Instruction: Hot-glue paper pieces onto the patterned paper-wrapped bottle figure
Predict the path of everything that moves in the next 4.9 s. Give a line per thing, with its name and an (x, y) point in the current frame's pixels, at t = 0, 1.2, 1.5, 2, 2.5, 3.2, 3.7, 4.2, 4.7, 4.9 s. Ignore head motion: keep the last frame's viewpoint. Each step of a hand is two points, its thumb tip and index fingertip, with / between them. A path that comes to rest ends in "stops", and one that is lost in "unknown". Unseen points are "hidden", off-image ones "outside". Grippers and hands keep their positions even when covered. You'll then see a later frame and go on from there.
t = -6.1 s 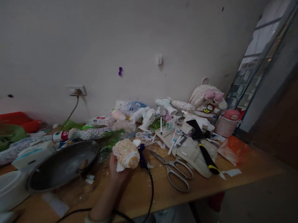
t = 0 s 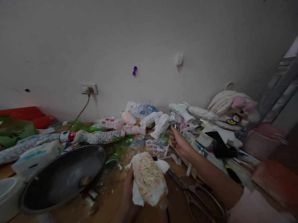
patterned paper-wrapped bottle figure: (148, 178) (145, 168) (146, 168) (152, 174) (151, 174) (149, 176) (149, 178) (152, 178) stops
clear plastic bottle piece: hidden (170, 175) (172, 175) (180, 185) (182, 185) (182, 188) (181, 193) (182, 191) (184, 190) (183, 189)
left hand: (136, 164)/(143, 160) (136, 166)/(139, 154) (135, 164)/(138, 155) (141, 172)/(143, 155) (139, 177)/(138, 157) (133, 183)/(135, 156) (134, 182)/(137, 155) (137, 180)/(140, 158) (141, 177)/(144, 159) (141, 175)/(144, 159)
right hand: (169, 128)/(167, 133) (178, 189)/(175, 187) (175, 189)/(175, 185) (189, 187)/(177, 188) (176, 193)/(175, 194) (174, 200)/(181, 177) (175, 201)/(180, 184) (181, 201)/(177, 181) (176, 198)/(178, 181) (173, 197)/(177, 180)

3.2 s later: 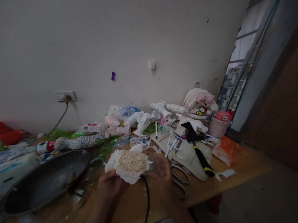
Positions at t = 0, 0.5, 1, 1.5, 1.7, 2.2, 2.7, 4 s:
left hand: (115, 169)/(117, 150) (116, 168)/(119, 149) (119, 167)/(122, 151) (123, 164)/(126, 151) (123, 163)/(126, 151) (119, 165)/(122, 152) (128, 163)/(127, 149) (126, 165)/(129, 152)
right hand: (149, 174)/(156, 157) (149, 174)/(155, 162) (153, 172)/(152, 161) (150, 172)/(154, 161) (149, 173)/(153, 161) (152, 168)/(154, 161) (152, 171)/(159, 160) (149, 174)/(155, 163)

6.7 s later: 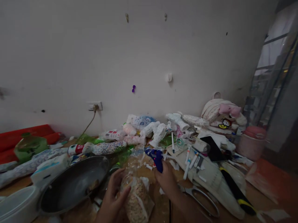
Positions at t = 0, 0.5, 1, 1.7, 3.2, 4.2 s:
patterned paper-wrapped bottle figure: (138, 199) (146, 192) (147, 180) stops
blue hot glue gun: (156, 157) (165, 159) (165, 159) (172, 156) (166, 170) (167, 170)
clear plastic bottle piece: (133, 167) (144, 162) (144, 156) (139, 156) stops
left hand: (128, 184)/(123, 172) (145, 164)/(138, 156) (143, 162)/(139, 152) (141, 160)/(137, 153) (141, 162)/(136, 150) (141, 162)/(136, 150)
right hand: (153, 170)/(154, 168) (159, 166)/(160, 162) (159, 165)/(160, 166) (168, 164)/(164, 164) (160, 178)/(162, 180) (162, 179)/(163, 181)

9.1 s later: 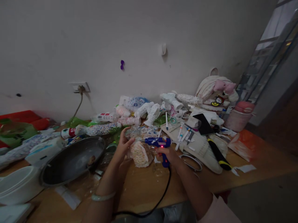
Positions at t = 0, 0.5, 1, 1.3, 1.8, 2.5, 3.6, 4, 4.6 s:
left hand: (136, 138)/(130, 128) (136, 138)/(130, 128) (136, 138)/(130, 128) (135, 137)/(130, 128) (135, 138)/(131, 128) (136, 138)/(130, 127) (138, 150)/(137, 139) (140, 148)/(136, 136) (142, 147)/(137, 137)

